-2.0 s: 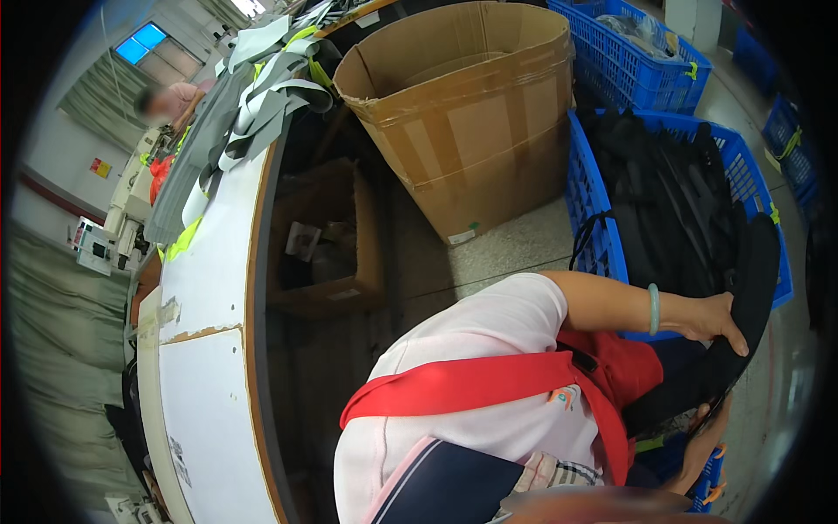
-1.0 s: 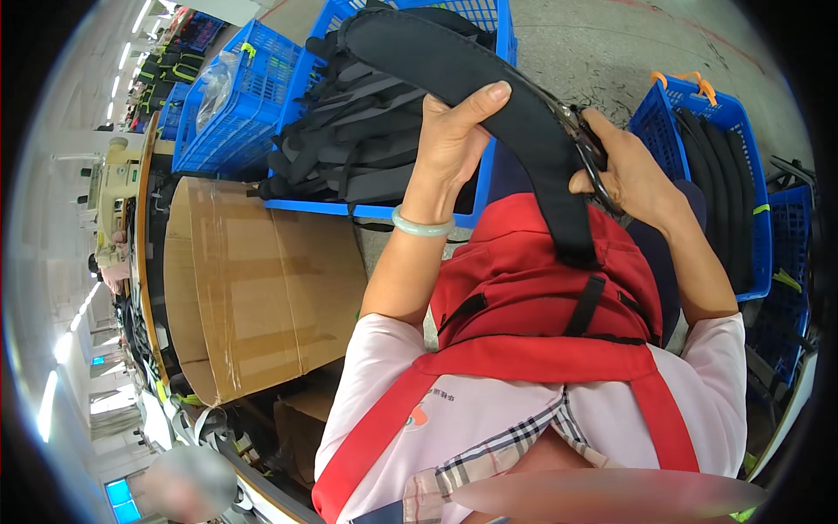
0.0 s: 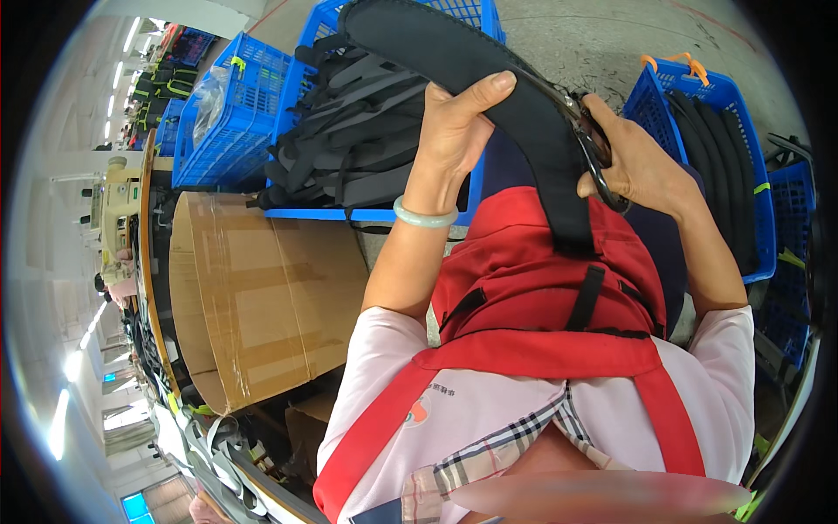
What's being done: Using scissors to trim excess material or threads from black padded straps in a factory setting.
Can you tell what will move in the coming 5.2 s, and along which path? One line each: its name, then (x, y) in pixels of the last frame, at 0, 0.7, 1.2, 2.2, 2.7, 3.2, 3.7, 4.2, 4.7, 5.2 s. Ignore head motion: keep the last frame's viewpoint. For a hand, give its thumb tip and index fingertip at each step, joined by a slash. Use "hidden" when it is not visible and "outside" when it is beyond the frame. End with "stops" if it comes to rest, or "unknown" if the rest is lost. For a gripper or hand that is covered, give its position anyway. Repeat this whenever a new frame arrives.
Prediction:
black padded strap: (505, 101) (519, 94) (515, 232) (504, 232) (507, 236) (509, 237) (506, 242) (505, 249) (506, 254) (508, 257)
black-handled metal scissors: (584, 131) (592, 125) (610, 123) (570, 177) (599, 183) (608, 183) (608, 188) (624, 188) (640, 188) (647, 181)
left hand: (506, 77)/(499, 62) (519, 69)/(507, 46) (543, 223)/(533, 202) (529, 127)/(530, 127) (551, 139)/(549, 139) (562, 150)/(559, 147) (561, 154)/(559, 154) (571, 176)/(571, 168) (581, 192)/(585, 178) (595, 203)/(602, 190)
right hand: (568, 171)/(595, 135) (566, 138)/(578, 122) (572, 141)/(585, 133) (553, 215)/(581, 184) (582, 207)/(604, 186) (592, 210)/(616, 191) (593, 214)/(612, 202) (610, 222)/(630, 190) (633, 223)/(651, 189) (647, 222)/(659, 173)

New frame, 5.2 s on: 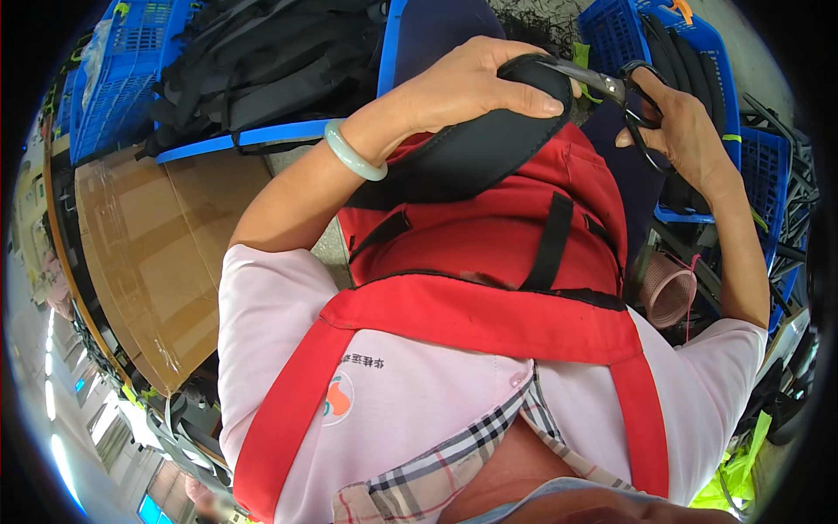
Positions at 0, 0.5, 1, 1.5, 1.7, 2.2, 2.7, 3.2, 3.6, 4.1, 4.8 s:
black padded strap: (429, 176) (429, 177) (427, 171) (426, 175) (432, 175) (441, 185) (432, 174) outside (381, 2) (397, 0) (398, 8)
black-handled metal scissors: (625, 96) (623, 89) (615, 122) (619, 123) (634, 122) (651, 120) (565, 65) (574, 63) (548, 118) (550, 128) (548, 128)
left hand: (558, 110)/(566, 94) (561, 128)/(575, 104) (537, 105)/(538, 89) (540, 116)/(544, 99) (551, 127)/(556, 107) (564, 156)/(568, 132) (532, 110)/(523, 47) (513, 75)/(516, 67) (461, 55)/(457, 26) (473, 72)/(470, 44) (473, 84)/(474, 53)
right hand: (619, 143)/(641, 89) (628, 126)/(638, 64) (603, 169)/(618, 129) (603, 171)/(622, 136) (620, 168)/(643, 133) (648, 177)/(670, 119) (544, 106)/(540, 90) (519, 67)/(524, 67) (527, 166)/(548, 120) (532, 171)/(544, 135) (535, 164)/(539, 143)

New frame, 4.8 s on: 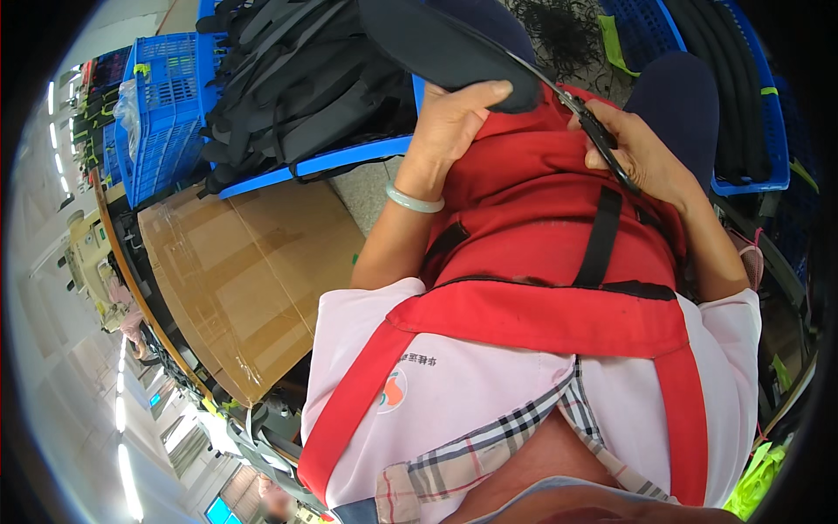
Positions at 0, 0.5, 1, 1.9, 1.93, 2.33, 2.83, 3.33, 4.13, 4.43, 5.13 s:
black padded strap: (409, 29) (424, 30) (424, 33) (432, 31) (433, 31) (435, 34) (431, 35) (428, 36) (431, 35) stops
black-handled metal scissors: (585, 119) (584, 117) (586, 121) (580, 115) (578, 114) (575, 112) (575, 121) (572, 112) (560, 101) (552, 100) (543, 93)
left hand: (502, 88)/(494, 57) (518, 92)/(506, 65) (516, 93)/(506, 69) (494, 76)/(492, 56) (490, 74)/(490, 55) (498, 77)/(489, 54) (498, 80)/(488, 54) (494, 78)/(482, 54) (490, 74)/(486, 54) (486, 70)/(477, 48) (483, 65)/(473, 46)
right hand: (578, 160)/(581, 135) (583, 180)/(592, 119) (575, 166)/(596, 137) (565, 147)/(591, 132) (566, 148)/(591, 133) (569, 161)/(588, 118) (569, 182)/(584, 121) (570, 163)/(583, 124) (556, 134)/(565, 115) (551, 128)/(557, 102) (549, 135)/(553, 90)

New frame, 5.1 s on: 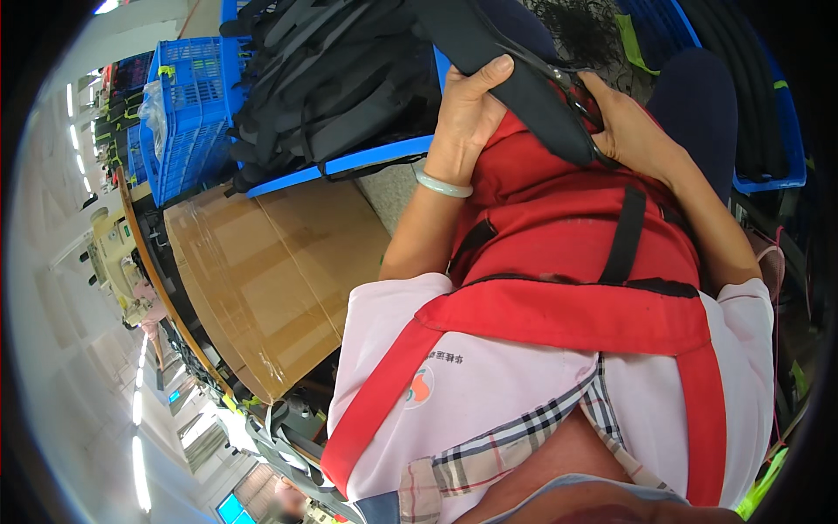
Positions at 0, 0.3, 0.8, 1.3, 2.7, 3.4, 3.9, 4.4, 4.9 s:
black padded strap: (462, 35) (461, 37) (460, 39) (459, 42) (469, 43) (471, 41) (482, 49) (485, 54) (491, 67)
black-handled metal scissors: (567, 90) (571, 90) (570, 93) (573, 90) (562, 82) (563, 79) (574, 70) (567, 74) (572, 78)
left hand: (508, 62)/(498, 44) (510, 62)/(498, 44) (509, 70)/(501, 45) (508, 73)/(498, 46) (502, 63)/(493, 43) (497, 60)/(496, 45) (483, 52)/(476, 33) (494, 60)/(482, 40) (482, 51)/(474, 33)
right hand: (575, 131)/(577, 88) (575, 125)/(575, 94) (572, 136)/(578, 89) (585, 135)/(584, 87) (566, 107)/(572, 84) (560, 102)/(570, 80) (580, 97)/(580, 74) (581, 108)/(577, 79) (570, 104)/(575, 85)

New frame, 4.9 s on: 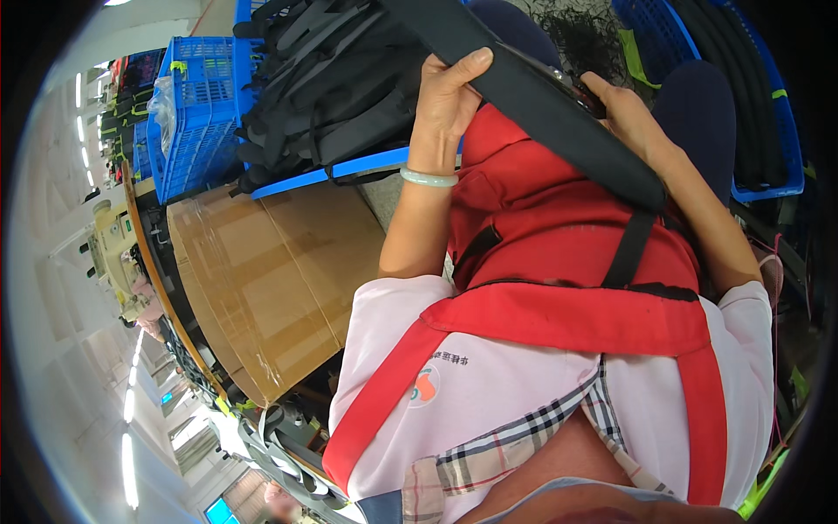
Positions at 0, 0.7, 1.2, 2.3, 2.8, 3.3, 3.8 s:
black padded strap: (500, 76) (517, 80) (524, 87) (526, 93) (533, 94) (524, 97) (534, 101)
black-handled metal scissors: (576, 89) (571, 87) (571, 91) (576, 90) (573, 87) (561, 82) (558, 73)
left hand: (492, 60)/(485, 44) (506, 66)/(495, 45) (513, 72)/(503, 51) (504, 75)/(494, 55) (508, 67)/(500, 52) (490, 55)/(482, 43) (506, 62)/(494, 46)
right hand: (574, 115)/(579, 96) (565, 114)/(568, 88) (567, 123)/(568, 90) (580, 121)/(580, 93) (571, 113)/(574, 87) (562, 106)/(565, 86) (556, 98)/(561, 72)

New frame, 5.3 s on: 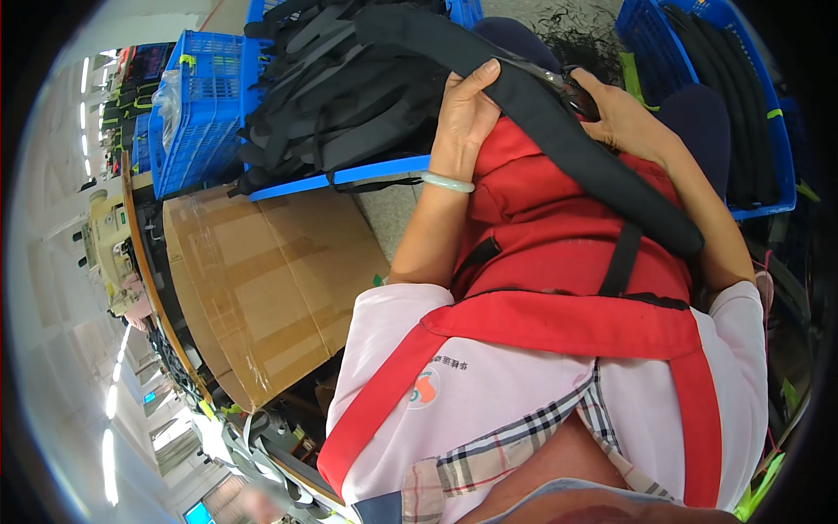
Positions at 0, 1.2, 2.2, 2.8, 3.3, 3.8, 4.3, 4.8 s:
black padded strap: (536, 113) hidden (550, 115) (726, 83) hidden hidden hidden hidden
black-handled metal scissors: (567, 89) (554, 84) (576, 65) (783, 142) (734, 110) (720, 83) (706, 67) (587, 40)
black padded strap: hidden hidden hidden hidden hidden hidden (412, 104) (348, 142)
right hand: (572, 121)/(571, 89) (547, 100)/(551, 91) (549, 65)/(558, 83) (772, 111)/(769, 112) (723, 105)/(721, 104) (709, 86)/(715, 88) (703, 77)/(711, 76) (576, 64)/(576, 35)

